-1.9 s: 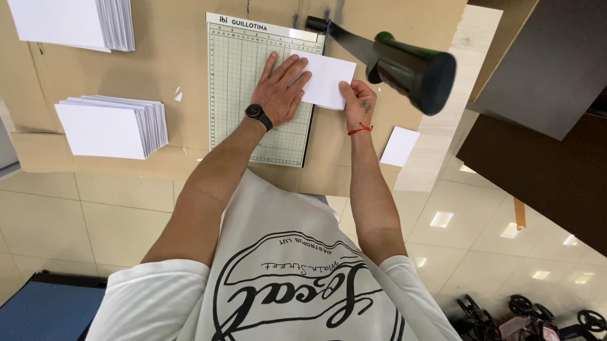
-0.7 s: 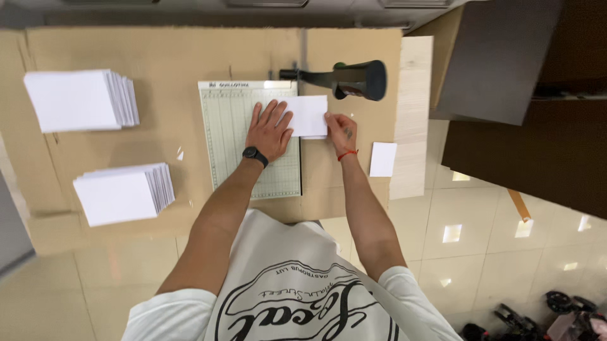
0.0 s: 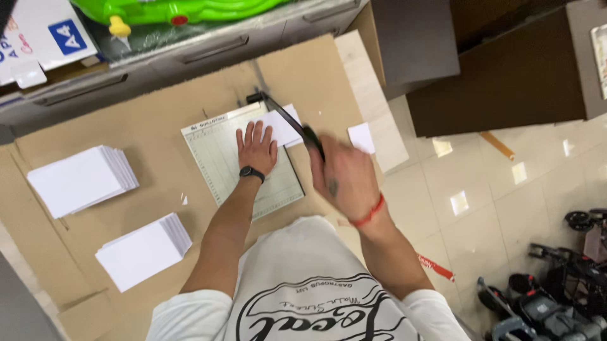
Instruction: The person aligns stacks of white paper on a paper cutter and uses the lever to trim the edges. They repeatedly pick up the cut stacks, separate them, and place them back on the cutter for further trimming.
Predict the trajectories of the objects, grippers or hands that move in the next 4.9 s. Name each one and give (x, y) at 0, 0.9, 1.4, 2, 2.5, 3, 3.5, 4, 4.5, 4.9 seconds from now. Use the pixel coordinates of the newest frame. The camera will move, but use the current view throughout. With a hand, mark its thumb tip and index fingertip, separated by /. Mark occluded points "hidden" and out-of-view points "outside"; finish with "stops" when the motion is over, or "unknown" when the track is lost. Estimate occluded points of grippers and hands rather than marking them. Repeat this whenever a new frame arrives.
black paper cutter lever: (299, 130) (304, 162) (254, 86) stops
thin stack of white paper: (280, 128) (283, 124) (278, 124) (281, 126) (310, 157) (341, 210) (276, 191) (271, 190) (342, 160) (357, 138)
left hand: (276, 140)/(271, 125) (277, 136)/(272, 123) (272, 130)/(271, 117) (283, 132)/(283, 115) (305, 164)/(305, 140) (325, 214)/(329, 188) (263, 195)/(266, 186) (259, 192)/(265, 185) (291, 186)/(287, 177) (303, 189)/(299, 182)
right hand: (307, 147)/(318, 148) (323, 191)/(320, 209) (309, 94)/(285, 93) (292, 136)/(291, 136) (342, 200)/(345, 213) (341, 215)/(342, 216) (285, 191)/(282, 185) (277, 190)/(273, 187) (346, 170)/(346, 173) (364, 151)/(362, 159)

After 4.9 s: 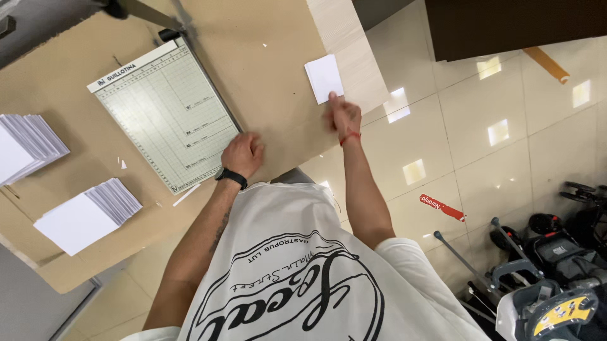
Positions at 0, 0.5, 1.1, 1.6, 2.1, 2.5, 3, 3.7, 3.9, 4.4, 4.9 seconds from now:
small stack of white cards: (324, 81) (323, 83) (329, 164) (188, 152) (189, 151) (189, 148) (253, 122) (305, 93) stops
left hand: (261, 147)/(258, 138) (313, 81)/(316, 60) (312, 164)/(316, 141) (186, 152)/(187, 143) (186, 153)/(188, 145) (188, 152)/(189, 141) (209, 144)/(205, 128) (240, 159)/(240, 152) (235, 160)/(232, 152) (162, 223)/(163, 216) (108, 240)/(110, 234)
right hand: (332, 96)/(333, 105) (337, 145)/(335, 155) (335, 166)/(337, 161) (206, 149)/(197, 145) (203, 147)/(196, 139) (205, 144)/(198, 138) (267, 129)/(271, 127) (298, 133)/(300, 142) (254, 147)/(258, 152) (107, 238)/(103, 226) (115, 225)/(95, 215)

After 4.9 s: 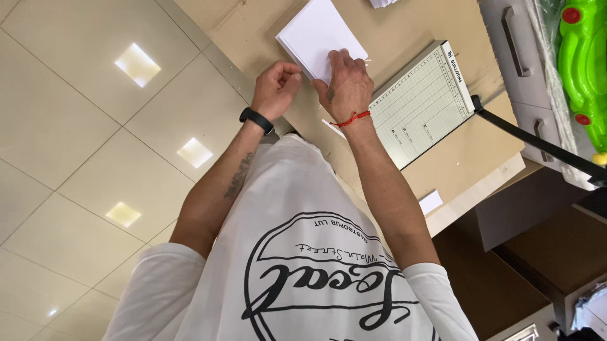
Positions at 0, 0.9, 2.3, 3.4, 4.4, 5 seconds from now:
thin stack of white paper: (322, 40) (322, 41) (321, 40) (323, 39) (332, 41) (383, 136)
left hand: (297, 77)/(300, 75) (296, 63)/(296, 64) (304, 62)/(304, 64) (303, 61)/(301, 70) (300, 34)/(294, 37) (371, 119)/(381, 119)
right hand: (315, 81)/(332, 65) (325, 74)/(335, 56) (310, 68)/(337, 48) (311, 68)/(337, 49) (348, 71)/(364, 63) (391, 153)/(397, 148)

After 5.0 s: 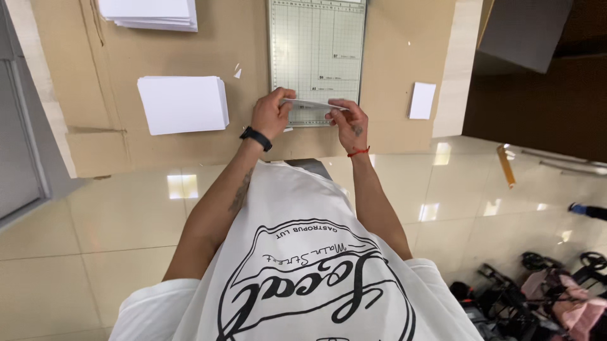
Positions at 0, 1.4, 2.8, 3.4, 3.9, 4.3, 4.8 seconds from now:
thin stack of white paper: (311, 103) (319, 103) (359, 37) stops
left hand: (289, 102)/(295, 94) (301, 102)/(311, 98) (349, 62)/(352, 38) (352, 52)/(353, 32) stops
right hand: (332, 108)/(331, 100) (335, 106)/(334, 100) (360, 49)/(364, 65) (361, 52)/(367, 68) (360, 52)/(364, 65) (359, 52)/(367, 68) (360, 74)/(359, 80)

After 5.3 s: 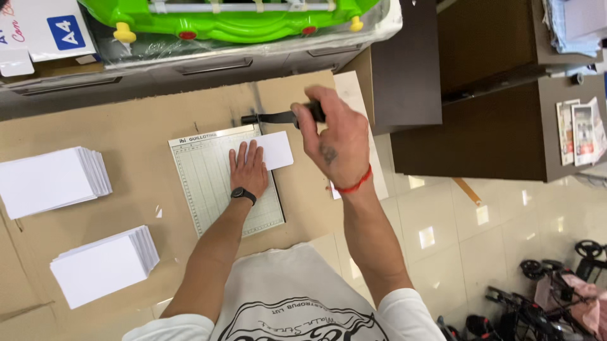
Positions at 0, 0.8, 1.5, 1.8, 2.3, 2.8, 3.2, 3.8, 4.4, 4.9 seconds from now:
black paper cutter lever: (294, 116) (281, 190) (295, 156) (290, 105) stops
thin stack of white paper: (270, 152) (272, 150) (272, 149) (272, 150) (280, 149) stops
left hand: (265, 161)/(262, 144) (264, 165)/(262, 147) (264, 159)/(262, 142) (265, 157)/(263, 141) (276, 163)/(277, 145) (273, 194)/(269, 178) (205, 251)/(199, 242) (115, 282)/(117, 275) (114, 273)/(116, 275) (114, 272)/(118, 275)
right hand: (295, 114)/(310, 94) (287, 253)/(292, 250) (321, 171)/(297, 196) (306, 140)/(289, 151) (281, 161)/(279, 164) (286, 164)/(288, 166) (170, 237)/(173, 234) (139, 268)/(116, 254) (132, 266)/(108, 247) (122, 268)/(108, 248)

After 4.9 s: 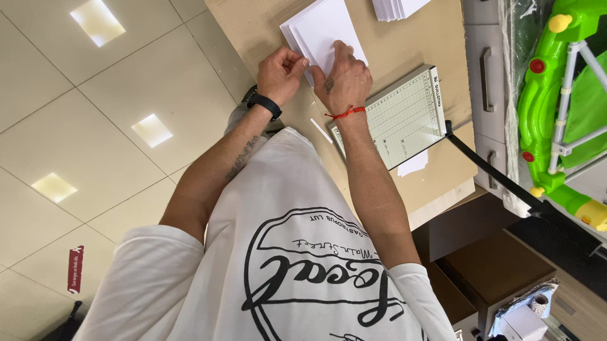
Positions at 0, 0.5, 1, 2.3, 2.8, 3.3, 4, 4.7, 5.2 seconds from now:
left hand: (306, 59)/(302, 64) (307, 59)/(297, 61) (308, 58)/(296, 60) (302, 58)/(297, 29) (302, 57)/(294, 28) (304, 56)/(294, 28) (309, 55)/(303, 51) (309, 52)/(307, 58) (314, 37)/(296, 51)
right hand: (312, 67)/(335, 49) (311, 64)/(336, 49) (318, 55)/(339, 40) (326, 51)/(340, 38) (333, 41)/(341, 41) (313, 55)/(340, 43) (313, 61)/(342, 41) (310, 58)/(341, 38) (312, 67)/(341, 46)

